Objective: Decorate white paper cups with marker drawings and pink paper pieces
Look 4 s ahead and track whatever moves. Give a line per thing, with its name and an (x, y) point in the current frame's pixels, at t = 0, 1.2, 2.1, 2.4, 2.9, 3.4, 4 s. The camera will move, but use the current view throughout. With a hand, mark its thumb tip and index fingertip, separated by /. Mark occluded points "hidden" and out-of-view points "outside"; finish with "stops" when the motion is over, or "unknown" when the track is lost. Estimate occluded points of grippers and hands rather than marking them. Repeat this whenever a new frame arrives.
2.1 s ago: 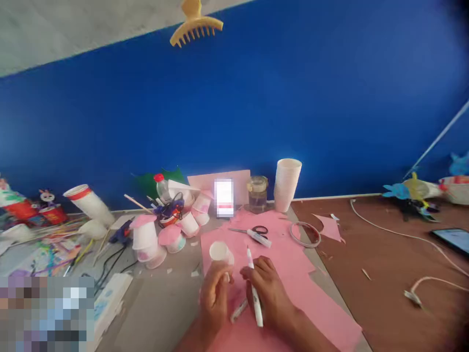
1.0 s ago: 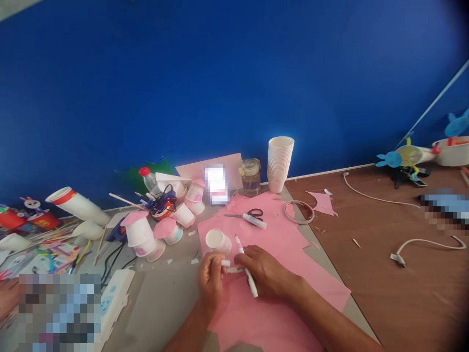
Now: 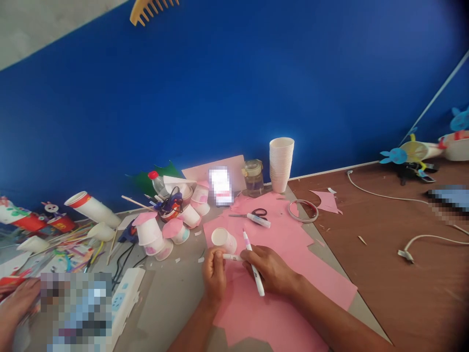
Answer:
white marker with purple band: (254, 264) (283, 229) (264, 266) (264, 273) (264, 272) (259, 273) (253, 308)
white marker with teal band: (237, 258) (267, 234) (257, 248) stops
white cap of purple marker: (226, 256) (243, 259) (238, 254) (234, 254) (233, 256) (236, 259) hidden
left hand: (218, 251)/(226, 255) (244, 259)/(249, 257) (234, 251)/(238, 252) (231, 247)/(235, 253) (232, 249)/(235, 257) (235, 252)/(239, 260) (233, 264)/(245, 268)
right hand: (250, 264)/(244, 266) (276, 220)/(268, 225) (253, 257)/(243, 245) (253, 275)/(238, 259) (253, 266)/(246, 268) (245, 268)/(236, 266) (240, 292)/(239, 300)

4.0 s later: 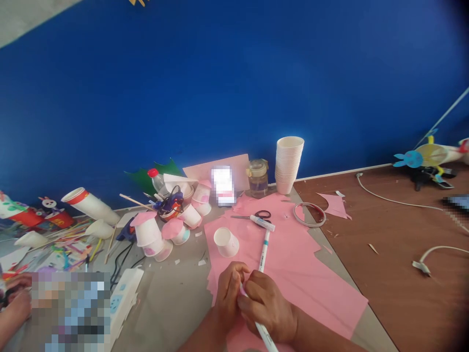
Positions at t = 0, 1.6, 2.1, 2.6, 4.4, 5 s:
white paper cup with pink drawing: (226, 242) (221, 240) (228, 245) (235, 250) (234, 249) (240, 255)
white marker with purple band: (257, 321) (271, 257) (272, 249) (274, 240) stops
left hand: (236, 272)/(247, 275) (229, 247)/(213, 233) unknown
right hand: (243, 304)/(241, 311) (258, 242)/(269, 220) (273, 236)/(263, 222) (273, 230)/(270, 225) (278, 232)/(276, 227) (270, 239)/(264, 226)

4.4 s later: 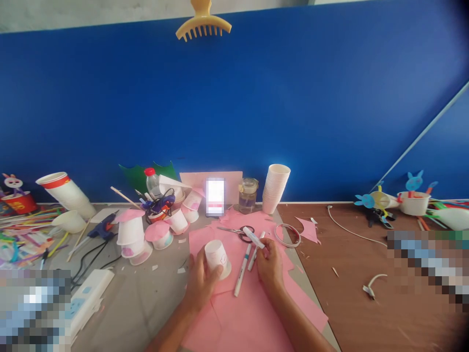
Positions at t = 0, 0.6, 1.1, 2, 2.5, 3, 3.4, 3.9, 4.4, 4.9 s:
white paper cup with pink drawing: (218, 259) (222, 265) (221, 262) (221, 262) (213, 255) (207, 251) (209, 251) (218, 259) stops
white marker with teal band: (243, 270) (243, 270) (243, 270) (243, 270) (225, 283) (231, 293) (232, 292) (253, 242) (241, 249) (217, 281)
left hand: (220, 264)/(212, 247) (226, 271)/(221, 249) (224, 268)/(220, 248) (224, 268)/(220, 250) (215, 260)/(209, 246) (209, 254)/(204, 245) (211, 254)/(206, 246) (223, 266)/(217, 249) (219, 266)/(211, 243) (216, 281)/(217, 262)
right hand: (260, 247)/(259, 243) (253, 253)/(249, 240) (246, 260)/(238, 250) (253, 264)/(242, 261) (240, 271)/(232, 269) (247, 275)/(232, 274) (248, 280)/(239, 284) (254, 248)/(249, 241) (245, 268)/(238, 257) (227, 298)/(222, 301)

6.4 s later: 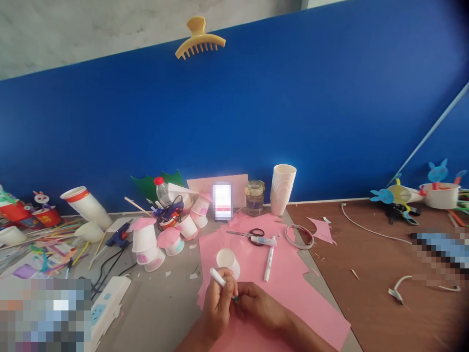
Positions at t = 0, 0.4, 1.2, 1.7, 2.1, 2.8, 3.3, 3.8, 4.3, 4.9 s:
white marker with teal band: (224, 285) (223, 283) (225, 277) (228, 286) (228, 290) (226, 281) (232, 287) (195, 262) (216, 267) (241, 286)
white cap of teal marker: hidden hidden hidden hidden hidden (242, 310) (246, 318) (230, 311) (252, 261) (251, 262)
right hand: (240, 307)/(236, 309) (235, 302)/(234, 307) (236, 298)/(234, 302) (239, 304)/(237, 307) (234, 303)/(234, 307) (238, 304)/(235, 318) (242, 309)/(240, 327) (227, 324)/(232, 325) (248, 264)/(247, 268) (246, 281)/(242, 285)

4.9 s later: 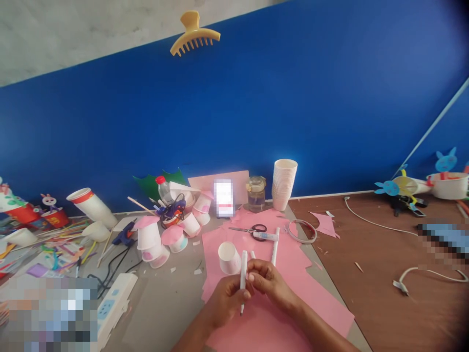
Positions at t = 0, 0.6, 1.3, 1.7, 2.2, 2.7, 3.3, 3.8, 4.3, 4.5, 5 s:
white marker with teal band: (243, 281) (271, 247) (268, 248) (269, 249) (270, 261) stops
right hand: (248, 275)/(244, 280) (272, 241)/(272, 246) (271, 243)/(262, 243) (272, 245)/(263, 244) (258, 257)/(254, 258) (258, 255)/(254, 259) stops

